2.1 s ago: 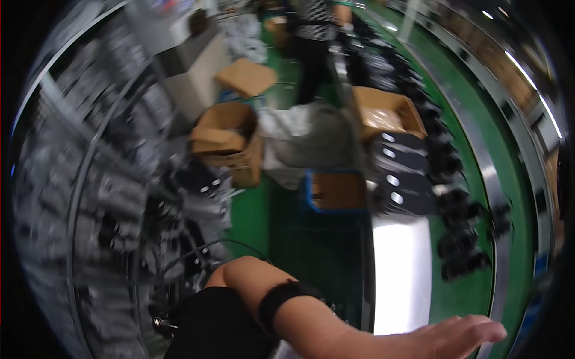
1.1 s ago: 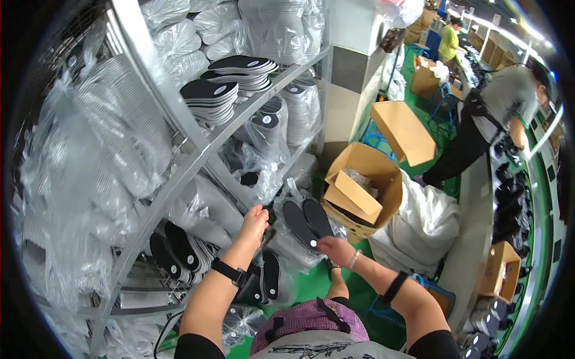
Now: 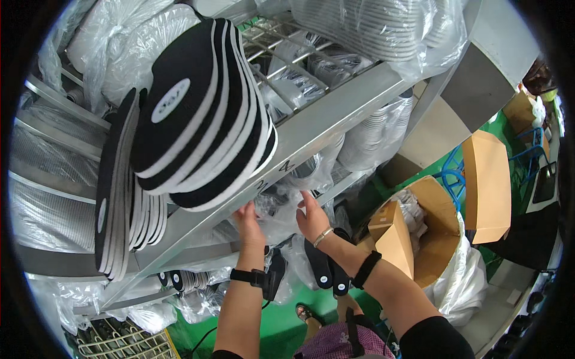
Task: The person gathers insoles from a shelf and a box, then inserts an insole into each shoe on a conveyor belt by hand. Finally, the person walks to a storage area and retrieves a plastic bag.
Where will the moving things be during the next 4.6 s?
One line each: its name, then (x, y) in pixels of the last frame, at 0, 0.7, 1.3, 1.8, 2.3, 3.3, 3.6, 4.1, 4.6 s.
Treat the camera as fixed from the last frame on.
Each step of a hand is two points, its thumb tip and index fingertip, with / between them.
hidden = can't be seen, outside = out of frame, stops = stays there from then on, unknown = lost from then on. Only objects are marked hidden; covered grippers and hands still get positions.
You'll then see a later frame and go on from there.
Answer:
clear plastic bag of insoles: (279, 208) hidden hidden hidden (289, 222) (295, 216) (294, 219) (290, 212) (289, 213)
left hand: (253, 205)/(232, 200) (253, 222)/(247, 211) (274, 199)/(277, 204) (270, 236)/(273, 235) (267, 227)/(270, 228) (304, 146)/(282, 139) (264, 179)/(260, 164) (259, 222)/(270, 226) (260, 212)/(273, 215)
right hand: (299, 213)/(300, 194) (268, 209)/(268, 198) (293, 187)/(299, 178) (309, 232)/(319, 223) (308, 214)/(310, 215) (291, 217)/(294, 211) (296, 213)/(305, 208) (296, 214)/(306, 209) (288, 221)/(306, 208)

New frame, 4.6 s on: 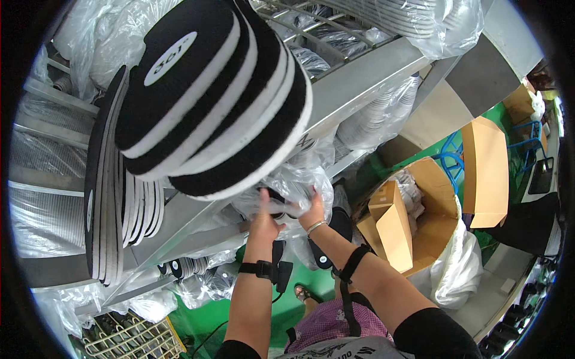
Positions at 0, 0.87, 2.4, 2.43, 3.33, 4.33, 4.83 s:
clear plastic bag of insoles: (289, 193) (285, 200) (278, 184) stops
stack of black insoles: hidden (287, 193) outside outside outside outside outside
left hand: (259, 192)/(272, 195) (264, 190)/(260, 190) outside/(295, 355) outside outside outside outside
right hand: (288, 201)/(305, 188) (293, 198)/(309, 192) outside/(407, 354) outside/(398, 358) outside outside outside

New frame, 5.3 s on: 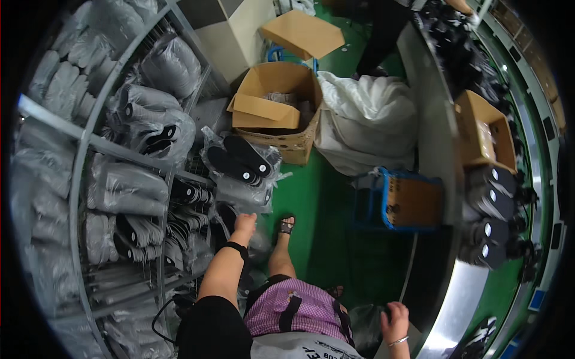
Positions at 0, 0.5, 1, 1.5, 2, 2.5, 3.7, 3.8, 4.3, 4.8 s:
black insole: (230, 165) (226, 177) (227, 175) (244, 170) (224, 171) (399, 271) (466, 349) (464, 350) (458, 338) (463, 347)
black insole: (248, 155) (248, 155) (248, 155) (248, 155) (237, 161) (409, 268) outside stops
black and silver sneaker: (470, 330) (470, 330) (470, 330) (470, 330) (470, 330) (470, 330) (467, 326) (468, 328) (489, 318) (477, 312)
left hand: (255, 213)/(252, 218) (246, 175)/(221, 180) (226, 178)/(215, 184) (252, 167)/(231, 181) (246, 174)/(232, 177) (376, 297)/(387, 269) (471, 330)/(465, 329) (471, 331)/(466, 330) (502, 320)/(495, 327) (475, 330)/(480, 326)
right hand: (383, 316)/(390, 306) (264, 187)/(269, 174) (260, 180)/(262, 171) (303, 231)/(307, 226) (310, 250)/(314, 246) (400, 306)/(394, 295) (465, 351)/(463, 355) (465, 349)/(461, 353) (461, 340)/(463, 343) (465, 356)/(465, 357)

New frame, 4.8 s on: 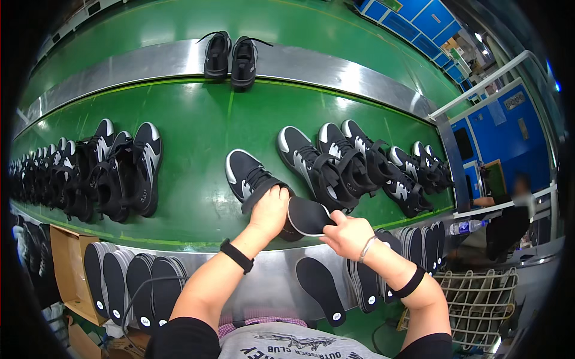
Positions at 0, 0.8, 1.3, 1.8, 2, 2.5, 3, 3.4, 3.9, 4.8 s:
black insole: (314, 220) (276, 208) (274, 212) (275, 215) (275, 217) (276, 220) (250, 213) (255, 209) stops
black insole: (320, 289) (320, 289) (320, 289) (320, 289) (320, 289) (320, 289) (320, 289) (320, 289) (334, 279) (337, 230)
black and silver sneaker: (261, 193) (260, 195) (259, 196) (255, 199) (258, 199) (259, 197) (236, 190) (240, 186) stops
black and silver sneaker: (314, 169) (314, 169) (314, 169) (314, 169) (314, 169) (314, 169) (314, 169) (314, 169) (314, 169) (303, 195)
left hand: (288, 203)/(282, 192) (267, 184)/(268, 186) (268, 185)/(269, 187) (265, 186)/(267, 187) (266, 187)/(268, 188) (265, 186)/(266, 189) (252, 170)/(242, 156) (189, 257)/(194, 257) (191, 191)/(177, 166) (319, 196)/(310, 187)
right hand: (326, 239)/(330, 233) (271, 224)/(280, 214) (282, 222)/(282, 220) (277, 227)/(273, 213) (276, 225)/(280, 221) (275, 231)/(281, 221) (300, 207)/(299, 214) (296, 272)/(298, 266) (333, 297)/(343, 283) (328, 222)/(327, 223)

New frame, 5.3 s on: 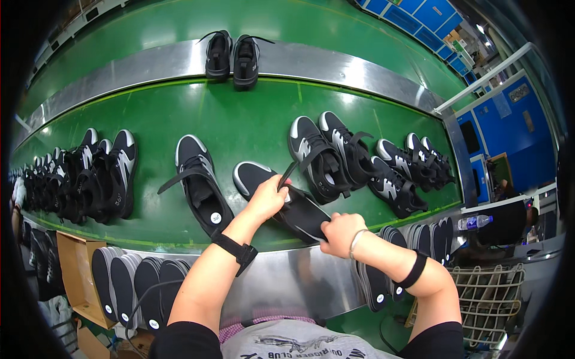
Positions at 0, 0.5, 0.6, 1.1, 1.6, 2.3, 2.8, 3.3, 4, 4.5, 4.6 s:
black insole: (307, 218) (295, 209) (297, 210) (308, 215) (307, 219) (254, 201) stops
black insole: hidden hidden hidden hidden hidden hidden (392, 256) (388, 260) (334, 218) (322, 217) (323, 213)
black and silver sneaker: (279, 199) (276, 197) (280, 196) (283, 198) (281, 197) (245, 176) stops
black and silver sneaker: (317, 159) (317, 159) (317, 159) (317, 159) (317, 159) (317, 159) (323, 178) (320, 186) (314, 197) stops
black and silver sneaker: (346, 148) (346, 148) (346, 148) (346, 148) (346, 148) (346, 148) (350, 179) (341, 190) stops
left hand: (287, 188)/(286, 183) (288, 187)/(286, 180) (290, 188)/(286, 181) (294, 187)/(287, 185) (289, 184)/(287, 180) (117, 232)/(120, 230) (210, 227)/(207, 214) (314, 204)/(309, 187) (315, 187)/(313, 184) stops
right hand: (327, 247)/(330, 232) (302, 221)/(301, 213) (301, 222)/(301, 216) (321, 238)/(321, 229) (302, 200)/(301, 208) (334, 195)/(339, 180) (320, 213)/(329, 204) (377, 278)/(391, 266) (347, 237)/(349, 234) (325, 236)/(335, 224) (329, 232)/(335, 224)

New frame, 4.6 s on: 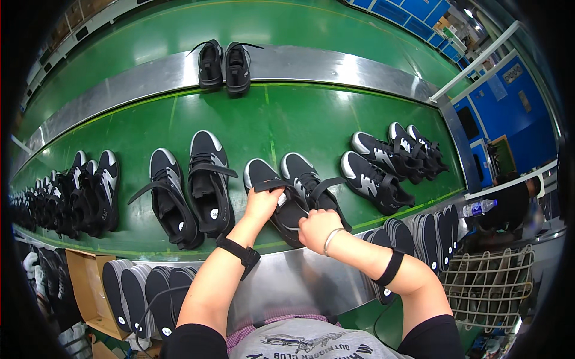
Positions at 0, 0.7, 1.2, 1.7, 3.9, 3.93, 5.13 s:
black insole: (293, 215) (293, 220) (294, 223) hidden (248, 206) stops
black insole: (389, 250) (389, 250) (389, 250) (389, 250) (327, 205) (325, 204) (334, 216)
black and silver sneaker: (276, 200) (275, 201) (276, 202) (251, 188) stops
left hand: (282, 190)/(281, 185) (282, 188)/(281, 187) (281, 190)/(280, 187) (287, 209)/(273, 194) (314, 186)/(311, 182) stops
right hand: (301, 235)/(308, 226) (292, 228)/(292, 225) (279, 206)/(279, 210) (303, 235)/(302, 238) (341, 218)/(342, 215) (337, 216)/(337, 214) (323, 197)/(321, 201)

